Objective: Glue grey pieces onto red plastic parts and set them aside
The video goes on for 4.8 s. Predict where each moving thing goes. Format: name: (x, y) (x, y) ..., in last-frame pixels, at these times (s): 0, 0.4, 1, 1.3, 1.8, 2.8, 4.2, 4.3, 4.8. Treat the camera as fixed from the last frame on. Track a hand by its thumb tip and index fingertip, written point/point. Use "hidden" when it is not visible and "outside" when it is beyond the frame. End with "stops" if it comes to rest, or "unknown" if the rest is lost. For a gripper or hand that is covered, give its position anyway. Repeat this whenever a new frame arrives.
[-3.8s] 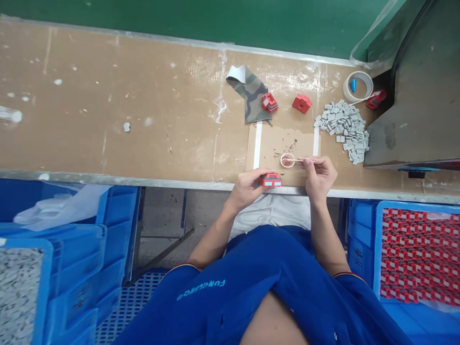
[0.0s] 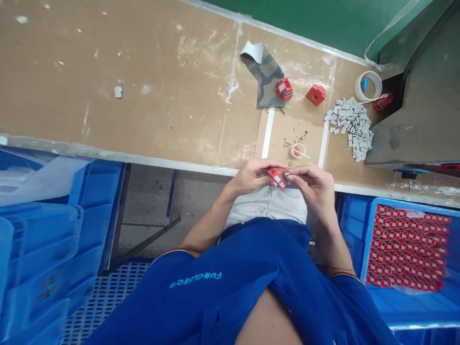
red plastic part: (277, 177) (278, 176) (279, 177) (279, 178) (279, 178) (280, 177) (280, 167) stops

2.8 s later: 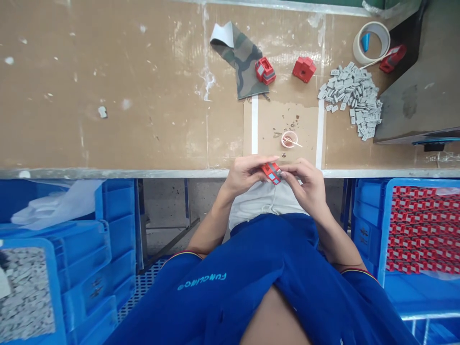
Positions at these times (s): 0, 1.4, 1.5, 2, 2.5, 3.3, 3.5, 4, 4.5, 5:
red plastic part: (272, 172) (269, 162) (268, 163) (270, 163) (270, 164) (273, 170) (272, 167) (272, 178) (297, 194) (297, 202)
left hand: (274, 179)/(278, 159) (271, 174)/(278, 156) (271, 174)/(279, 158) (272, 175)/(278, 155) (273, 174)/(276, 159) (275, 177)/(277, 162) (275, 175)/(277, 163) (270, 183)/(271, 162) (288, 199)/(292, 177) (285, 201)/(290, 195)
right hand: (280, 172)/(276, 173) (277, 172)/(275, 177) (276, 172)/(275, 178) (276, 173)/(276, 178) (275, 173)/(275, 176) (275, 178)/(277, 182) (275, 176)/(276, 181) (273, 189)/(276, 169) (289, 195)/(291, 177) (290, 202)/(288, 181)

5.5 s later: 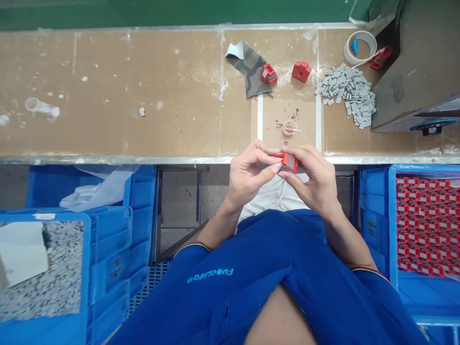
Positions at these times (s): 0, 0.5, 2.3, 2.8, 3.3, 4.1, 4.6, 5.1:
red plastic part: (287, 162) (283, 155) outside outside outside hidden hidden hidden
red plastic part: (269, 74) (269, 74) (269, 74) (269, 74) (266, 71) (260, 136) (269, 144) (274, 147)
thin white glue stick: (293, 129) (293, 129) (293, 129) (293, 129) (293, 129) (292, 126) (292, 120) (295, 130)
left hand: (282, 167)/(282, 164) (285, 167)/(284, 141) (354, 182)/(391, 145) (263, 92)/(264, 84) (277, 74)/(271, 67) (260, 142)/(266, 127) (273, 150)/(275, 137) (275, 151)/(278, 141)
right hand: (279, 171)/(277, 153) (287, 160)/(281, 145) outside outside unknown

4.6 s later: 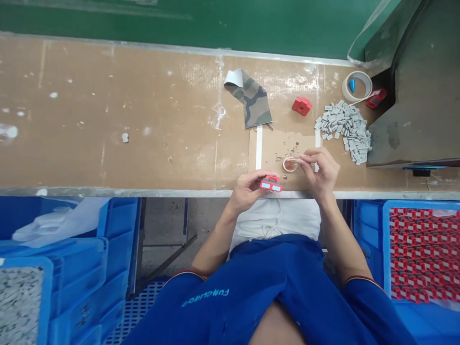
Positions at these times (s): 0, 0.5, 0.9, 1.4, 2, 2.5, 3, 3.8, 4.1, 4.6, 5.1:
thin white glue stick: (295, 160) (299, 173) (286, 180) (297, 165) stops
small grey plastic piece: hidden hidden hidden hidden (325, 139) (326, 148) (318, 163) (281, 183) (279, 185) (284, 191) hidden
right hand: (298, 160)/(300, 163) (309, 171)/(311, 175) (290, 181)/(293, 183) (304, 168)/(305, 172) (329, 139)/(323, 139) (326, 151)/(323, 155) (317, 165)/(315, 165) (284, 183)/(282, 187) (283, 187)/(279, 193) (285, 190)/(281, 191) (280, 188)/(277, 189)

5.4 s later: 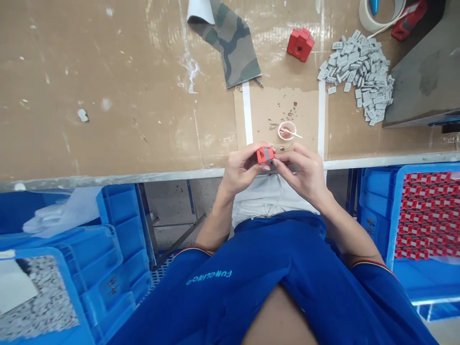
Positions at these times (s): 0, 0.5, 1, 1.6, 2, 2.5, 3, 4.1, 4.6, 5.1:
red plastic part: (265, 155) (268, 156) (262, 157) (258, 161) (272, 169) (308, 182) (310, 181) outside outside hidden
red plastic part: (300, 44) (300, 44) (300, 44) (300, 44) (300, 44) (300, 44) (300, 44) (300, 44) (305, 46) (236, 132)
left hand: (273, 170)/(273, 146) (274, 172)/(276, 150) (259, 164)/(269, 143) (253, 164)/(266, 147) (268, 174)/(270, 153) (300, 193)/(302, 168) (297, 189)/(304, 183) (246, 136)/(251, 129) (309, 59)/(314, 47) (226, 137)/(241, 111)
right hand: (275, 161)/(271, 163) (276, 164)/(277, 170) (273, 163)/(266, 168) (266, 176)/(261, 174) (276, 183)/(278, 165) (301, 196)/(310, 165) (301, 192)/(304, 165) outside outside (298, 149)/(299, 131)

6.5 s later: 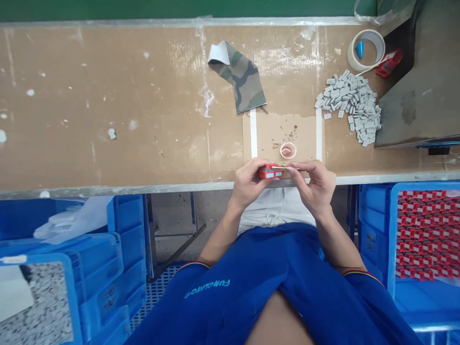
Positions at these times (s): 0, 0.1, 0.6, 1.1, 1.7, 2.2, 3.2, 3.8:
thin white glue stick: (282, 168) (281, 168) (292, 162) (293, 152) stops
small grey plastic piece: hidden hidden hidden hidden (321, 135) (277, 174) stops
right hand: (289, 170)/(290, 170) (288, 169)/(289, 169) (303, 164)/(302, 162) (324, 135)/(318, 126) (320, 141)/(314, 139) (280, 174)/(278, 175) (281, 179)/(273, 182) (281, 179)/(278, 184)

